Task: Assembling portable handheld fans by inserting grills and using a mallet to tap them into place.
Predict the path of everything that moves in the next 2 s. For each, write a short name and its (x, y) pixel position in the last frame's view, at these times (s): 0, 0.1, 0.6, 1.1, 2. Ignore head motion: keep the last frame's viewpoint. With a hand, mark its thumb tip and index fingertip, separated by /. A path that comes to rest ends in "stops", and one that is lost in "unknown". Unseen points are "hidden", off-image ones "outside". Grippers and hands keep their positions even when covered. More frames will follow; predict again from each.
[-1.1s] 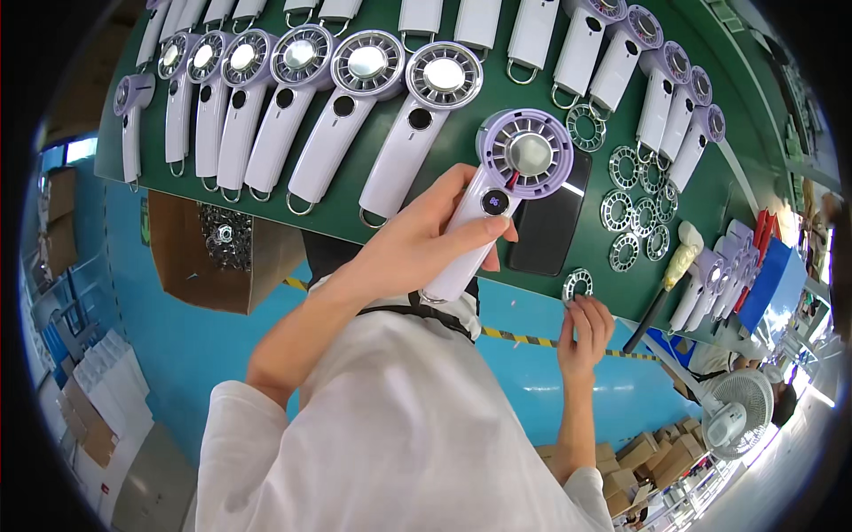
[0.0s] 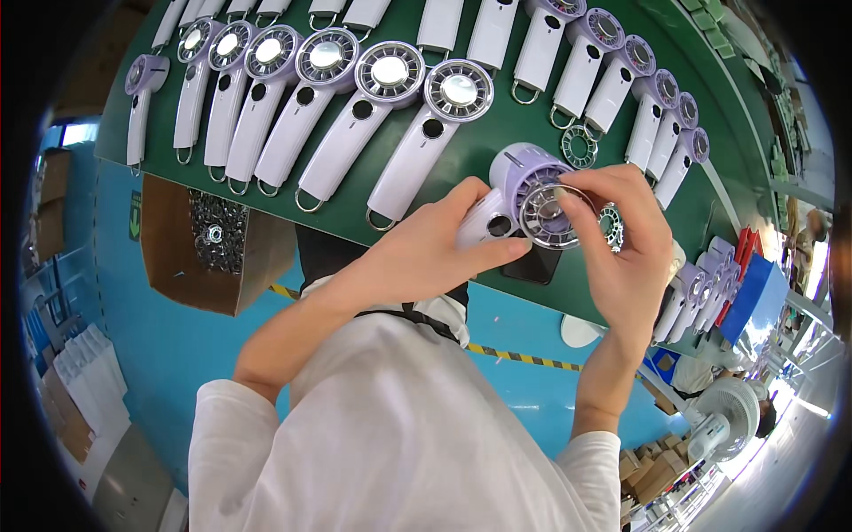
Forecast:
lavender handheld fan: (501, 221) (502, 226) (503, 202) (477, 172) (494, 197)
round chrome fan grill: (555, 215) (555, 213) (610, 169) (558, 128) (556, 177)
left hand: (524, 247)/(495, 219) (525, 252)/(494, 224) (514, 225)/(491, 200) (484, 197)/(461, 174) (519, 225)/(497, 197)
right hand: (567, 203)/(573, 180) (561, 199)/(567, 176) (622, 181)/(618, 150) (508, 167)/(547, 97) (575, 167)/(590, 142)

